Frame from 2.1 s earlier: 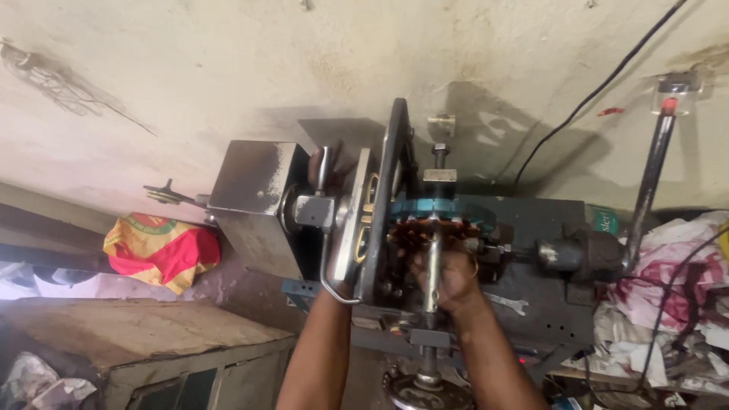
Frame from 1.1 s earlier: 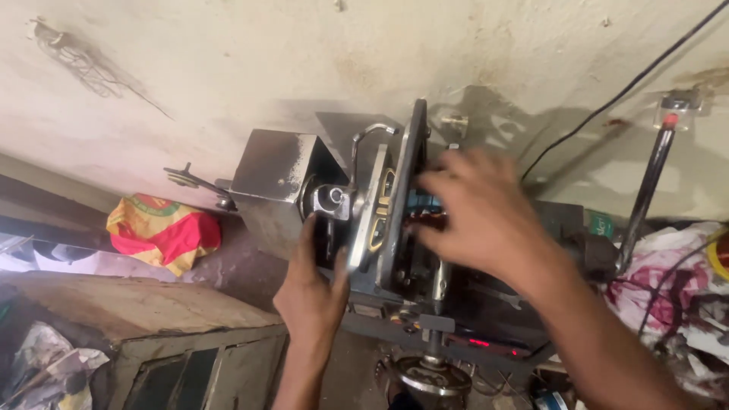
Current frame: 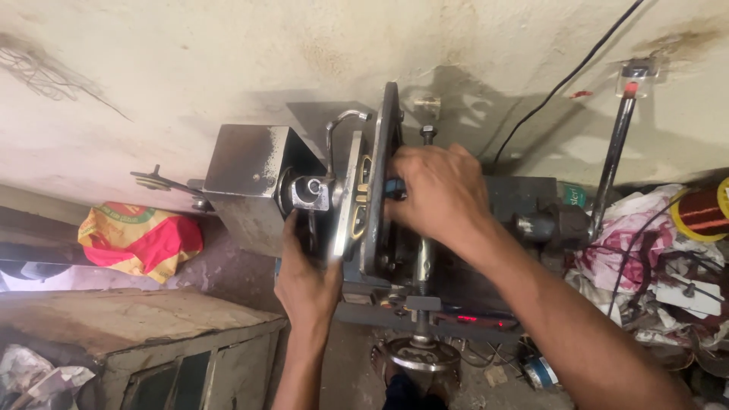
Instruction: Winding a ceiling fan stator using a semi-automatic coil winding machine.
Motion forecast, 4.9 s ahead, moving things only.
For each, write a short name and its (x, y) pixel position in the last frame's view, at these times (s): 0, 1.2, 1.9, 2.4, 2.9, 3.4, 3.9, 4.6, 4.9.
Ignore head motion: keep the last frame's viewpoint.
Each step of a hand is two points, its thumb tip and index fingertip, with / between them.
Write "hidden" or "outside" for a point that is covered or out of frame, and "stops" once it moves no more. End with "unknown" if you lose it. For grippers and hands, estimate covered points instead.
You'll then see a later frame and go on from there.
left hand: (341, 248)/(290, 212) (269, 178)/(258, 169) (324, 239)/(300, 217) (281, 177)/(269, 185) (386, 304)/(383, 303) (388, 317)/(386, 300) (393, 334)/(386, 298) (457, 355)/(454, 347) (463, 359)/(464, 350)
right hand: (381, 214)/(397, 183) (404, 180)/(446, 140) (403, 177)/(447, 136) (407, 176)/(450, 134) (401, 174)/(445, 130) (405, 172)/(441, 130) (402, 170)/(441, 127) (398, 175)/(443, 128) (401, 177)/(451, 133)

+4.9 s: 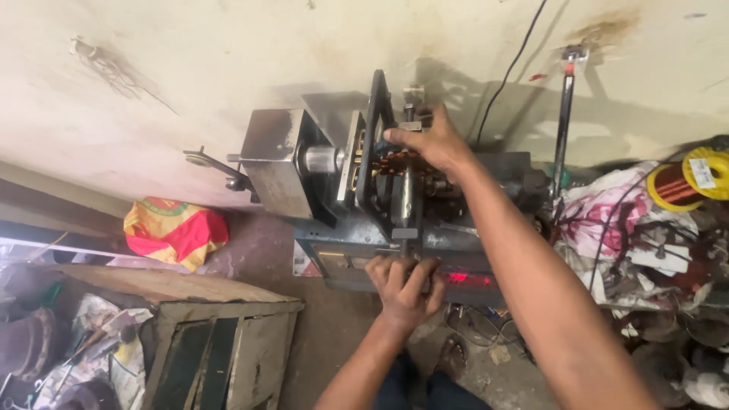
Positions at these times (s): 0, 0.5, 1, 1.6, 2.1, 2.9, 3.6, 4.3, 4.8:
right hand: (386, 135)/(429, 107) (387, 136)/(432, 105) (388, 136)/(440, 102) (388, 138)/(431, 107) (388, 139)/(429, 108) (389, 139)/(425, 110) (386, 137)/(425, 105) (390, 140)/(408, 117) (384, 140)/(407, 118)

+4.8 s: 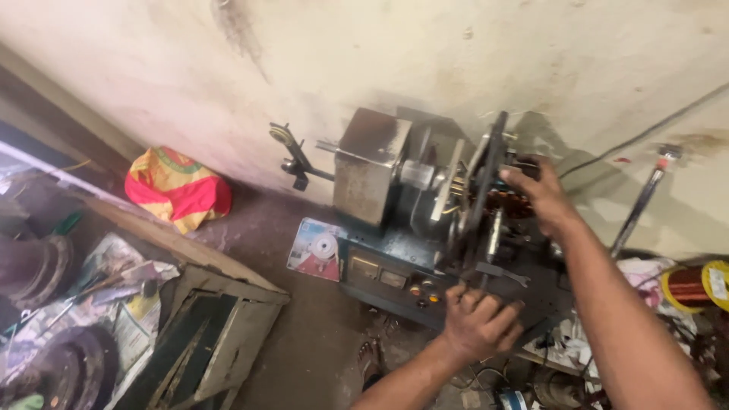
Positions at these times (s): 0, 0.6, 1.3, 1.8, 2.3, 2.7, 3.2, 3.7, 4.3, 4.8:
fan stator with copper coils: (509, 202) (493, 200) stops
round metal handwheel: (484, 304) (454, 300) stops
right hand: (506, 173)/(520, 158) (507, 173)/(533, 156) (504, 171)/(536, 154) (504, 172)/(533, 154) (503, 173)/(537, 155) (504, 173)/(536, 155) (505, 174)/(534, 155) stops

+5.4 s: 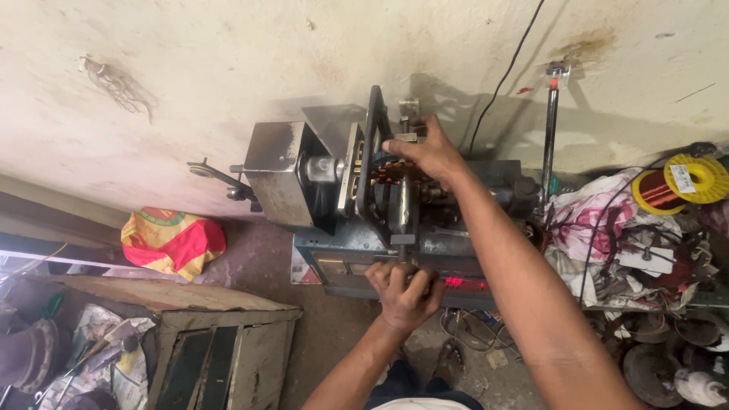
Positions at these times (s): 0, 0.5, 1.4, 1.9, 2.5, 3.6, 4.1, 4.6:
steel rotating winding arm: (322, 170) (322, 170) (322, 170) (322, 170) (339, 164) (329, 148) stops
fan stator with copper coils: (399, 173) (399, 172) (397, 170) (397, 165) (427, 181) (419, 178) (416, 187) hidden
long steel lever with red tip: (550, 140) (550, 140) (550, 140) (550, 140) (550, 140) (545, 119) (534, 160) (521, 208)
left hand: (439, 279)/(432, 275) (435, 278)/(430, 275) (432, 275)/(427, 275) (414, 286)/(409, 255) (336, 128)/(327, 112) (428, 127)/(443, 118) (427, 126)/(427, 126) (431, 135)/(447, 136)
right hand: (384, 148)/(418, 119) (384, 147)/(423, 116) (385, 145)/(415, 119) (386, 135)/(421, 113) (418, 221)/(411, 212) (548, 107)/(547, 102) unknown

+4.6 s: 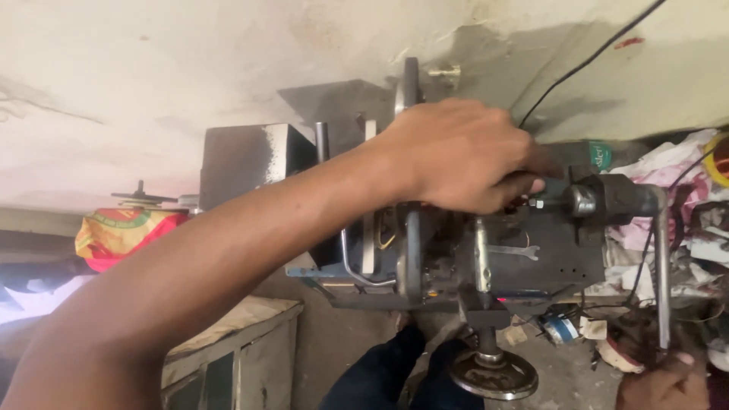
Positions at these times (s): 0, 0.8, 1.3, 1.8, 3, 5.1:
long steel lever with red tip: (663, 279) (645, 257) (645, 257) (645, 257) (645, 257) hidden
left hand: (532, 188)/(552, 177) (525, 195)/(520, 189) (535, 203)/(520, 203) (535, 213)/(512, 215) (526, 212)/(518, 216) (506, 210)/(481, 212)

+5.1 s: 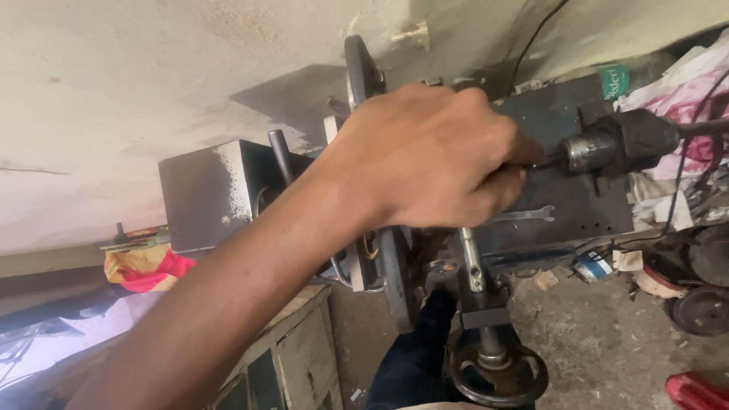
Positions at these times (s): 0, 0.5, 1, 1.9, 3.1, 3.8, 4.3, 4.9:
fan stator with copper coils: hidden hidden hidden (445, 217) (436, 204) (426, 207) (434, 216) (435, 208)
left hand: (500, 176)/(472, 180) (504, 173)/(455, 181) (499, 162)/(450, 169) (492, 161)/(451, 169) (490, 169)/(496, 155) (485, 170)/(505, 161) (484, 181)/(486, 171) (465, 179)/(460, 173)

